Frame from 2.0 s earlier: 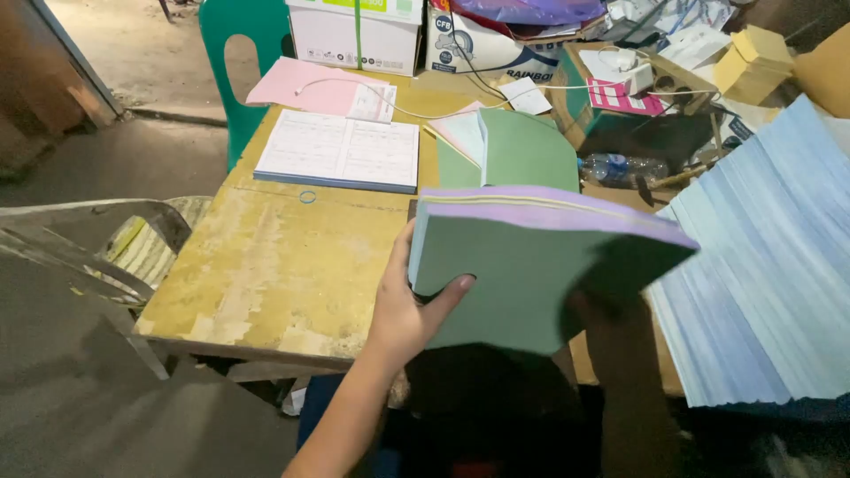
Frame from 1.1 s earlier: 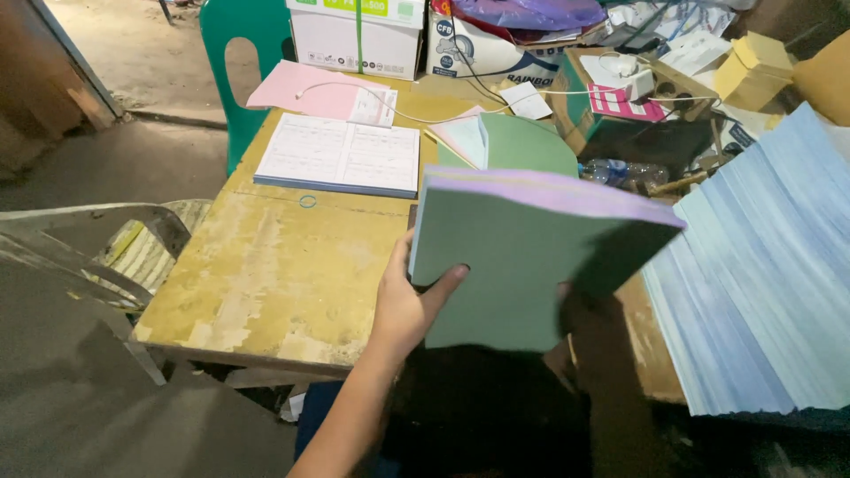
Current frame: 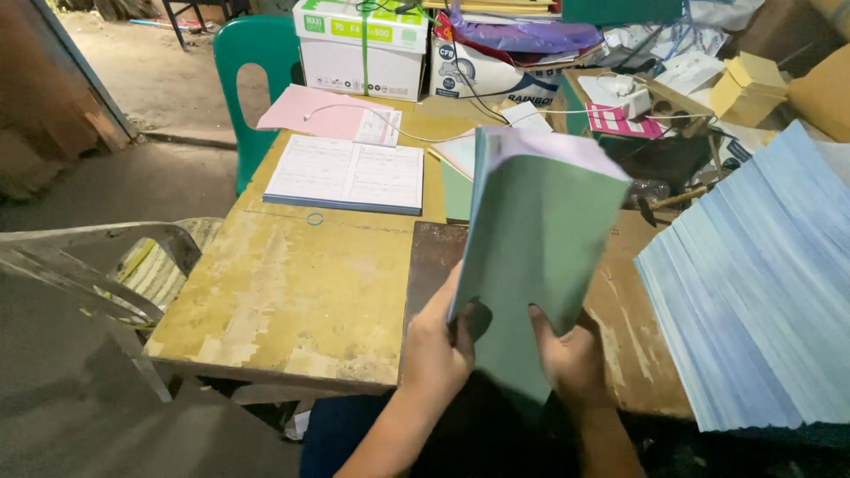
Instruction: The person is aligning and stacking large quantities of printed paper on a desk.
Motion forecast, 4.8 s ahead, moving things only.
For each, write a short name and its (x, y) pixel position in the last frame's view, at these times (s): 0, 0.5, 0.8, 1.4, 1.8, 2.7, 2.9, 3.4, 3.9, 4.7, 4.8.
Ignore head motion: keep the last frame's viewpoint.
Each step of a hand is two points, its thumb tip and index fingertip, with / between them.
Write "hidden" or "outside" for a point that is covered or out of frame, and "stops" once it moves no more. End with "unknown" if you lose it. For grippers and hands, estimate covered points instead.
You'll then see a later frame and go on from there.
thick paper stack with green cover: (538, 246) (546, 291) (537, 250) (524, 267) (560, 225) (551, 237) (548, 294) (568, 249) (518, 259) (503, 251) (501, 253)
left hand: (468, 303)/(467, 254) (472, 300)/(445, 250) (474, 301)/(474, 257) (460, 292)/(440, 267) (463, 295)/(463, 253) (468, 290)/(452, 234) (472, 301)/(448, 248) (463, 298)/(468, 253) (467, 295)/(436, 262) (448, 287)/(428, 259) (442, 296)/(433, 258)
right hand: (533, 307)/(545, 297) (576, 324)/(579, 321) (532, 308)/(541, 300) (556, 302)/(554, 311) (566, 308)/(565, 328) (560, 313)/(565, 330) (561, 308)/(566, 321) (564, 312)/(570, 298) (537, 285)/(570, 282) (540, 314)/(557, 298) (518, 310)/(560, 294)

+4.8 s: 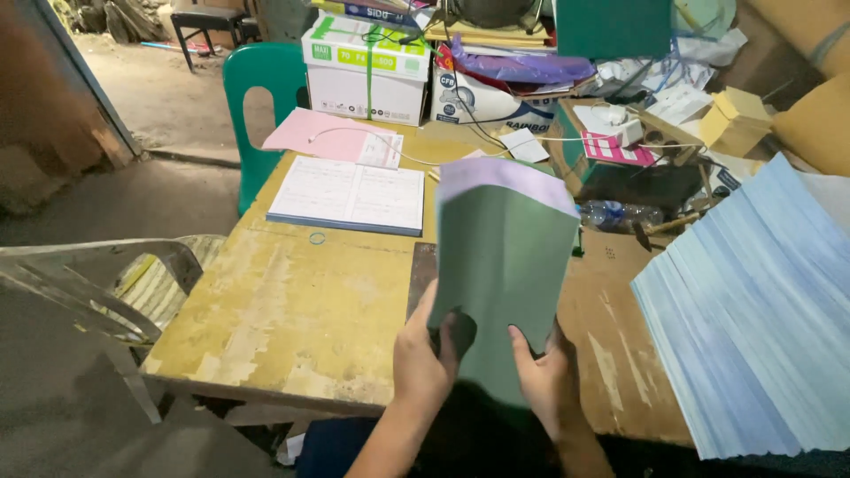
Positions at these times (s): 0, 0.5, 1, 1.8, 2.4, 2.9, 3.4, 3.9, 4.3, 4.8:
thick paper stack with green cover: (502, 266) (525, 305) (536, 266) (555, 312) (473, 381) (470, 387) (463, 382) (466, 386) (498, 373) (521, 334)
left hand: (444, 307)/(435, 270) (458, 313)/(433, 285) (474, 304)/(455, 278) (472, 341)/(471, 315) (484, 458)/(495, 426) (476, 476)/(485, 426) (469, 419)/(467, 419) (487, 477)/(476, 437) (391, 332)/(371, 312) (421, 324)/(402, 295)
right hand: (518, 323)/(559, 308) (561, 343)/(567, 345) (547, 315)/(558, 309) (560, 291)/(576, 276) (580, 416)/(549, 415) (586, 408)/(539, 407) (582, 408)/(538, 412) (571, 410)/(543, 402) (591, 429)/(596, 390) (612, 380)/(626, 347)

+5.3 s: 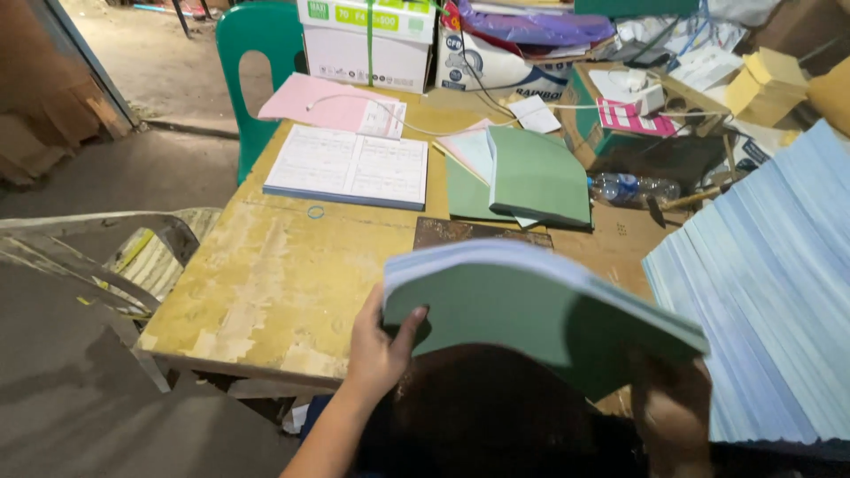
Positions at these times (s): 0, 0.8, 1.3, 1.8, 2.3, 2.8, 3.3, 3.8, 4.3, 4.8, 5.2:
thick paper stack with green cover: (538, 308) (543, 294) (521, 294) (523, 343) (532, 299) (517, 327) (525, 286) (522, 333) (534, 305) (523, 295) (535, 292)
left hand: (423, 306)/(414, 275) (430, 318)/(420, 279) (428, 317)/(419, 293) (420, 330)/(413, 292) (442, 319)/(440, 287) (424, 311)/(403, 271) (413, 312)/(401, 285) (412, 327)/(401, 294) (425, 306)/(414, 279) (432, 296)/(411, 277) (427, 311)/(417, 297)
right hand: (631, 346)/(642, 325) (612, 358)/(620, 398) (572, 332)/(589, 327) (609, 368)/(612, 332) (569, 330)/(588, 343) (605, 338)/(611, 330) (605, 348)/(616, 331) (619, 354)/(628, 337) (603, 350)/(615, 336) (602, 327)/(607, 323) (616, 349)/(627, 336)

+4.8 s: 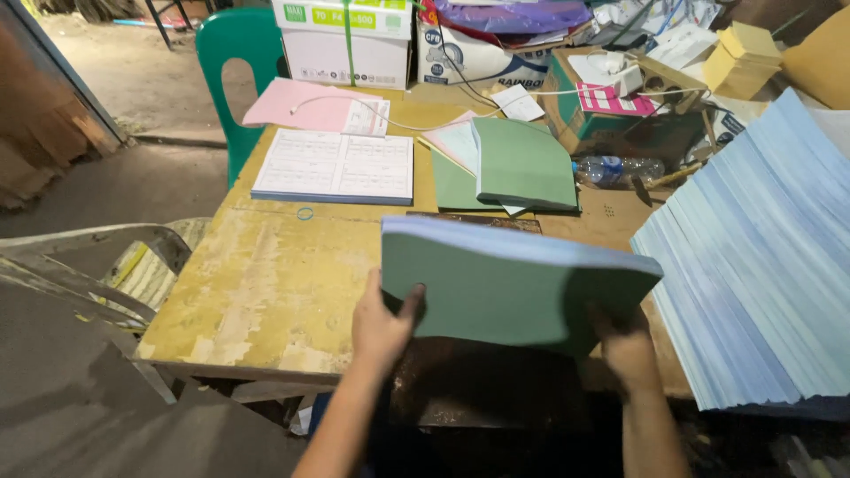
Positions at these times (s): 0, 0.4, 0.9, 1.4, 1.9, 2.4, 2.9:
thick paper stack with green cover: (511, 281) (520, 277) (512, 316) (521, 307) (523, 317) (515, 300) (497, 297)
left hand: (421, 288)/(401, 272) (415, 302)/(406, 289) (409, 316)/(395, 284) (410, 307)/(398, 287) (420, 310)/(410, 290) (421, 312)/(401, 284) (411, 313)/(399, 308)
right hand: (591, 308)/(597, 305) (603, 328)/(614, 314) (615, 329)/(627, 303) (611, 326)/(620, 310) (615, 340)/(616, 326) (610, 325)/(613, 306) (594, 345)/(591, 326)

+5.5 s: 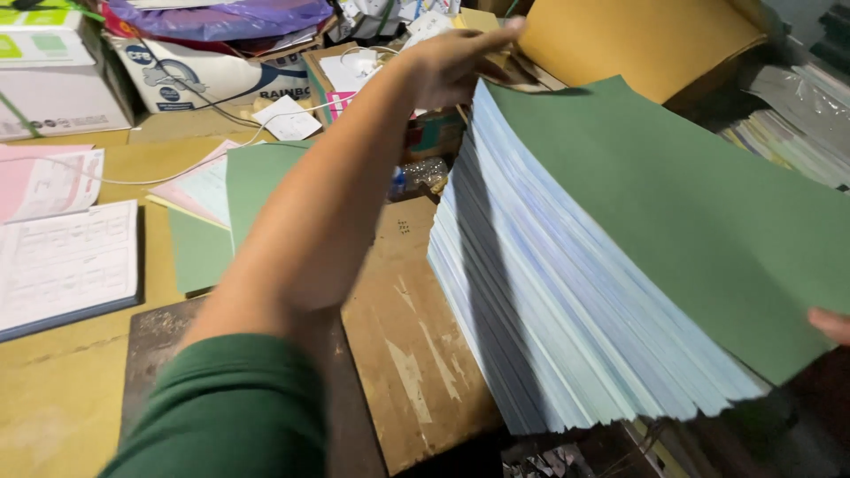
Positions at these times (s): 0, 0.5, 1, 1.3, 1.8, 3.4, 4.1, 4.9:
thick paper stack with green cover: hidden (697, 212) (688, 195) (691, 197) (681, 233) hidden hidden hidden
single green sheet: hidden hidden hidden hidden hidden (496, 227) (91, 248) outside
left hand: (516, 31)/(509, 63) (365, 347)/(367, 338) (363, 341)/(372, 335) (365, 344)/(374, 336) (362, 349)/(372, 341) outside/(354, 379) (96, 423)/(83, 363) (116, 387)/(132, 386)

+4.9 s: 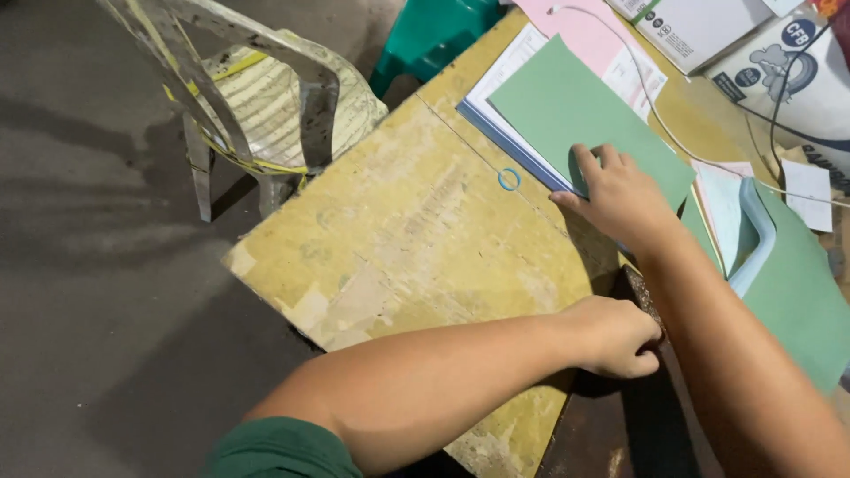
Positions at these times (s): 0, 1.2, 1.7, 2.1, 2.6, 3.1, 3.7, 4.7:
single green sheet: (584, 133) (579, 127) (588, 131) (575, 134) (594, 131) (593, 131) (586, 133) (607, 103)
stack of white printed forms with blue edges: (511, 126) (511, 126) (511, 126) (511, 126) (537, 155) (533, 158) (535, 161) (587, 130)
left hand: (652, 361)/(630, 353) (570, 189)/(536, 172) (569, 192)/(539, 173) (566, 194)/(536, 173) (566, 189)/(543, 167) (566, 191)/(544, 168) (571, 190)/(542, 167) (557, 180)/(552, 167)
right hand: (555, 196)/(577, 151) (687, 184)/(687, 209) (703, 185)/(677, 195) (703, 192)/(679, 196) (694, 177)/(680, 174) (694, 172)/(681, 172) (692, 171)/(681, 184) (693, 183)/(661, 175)

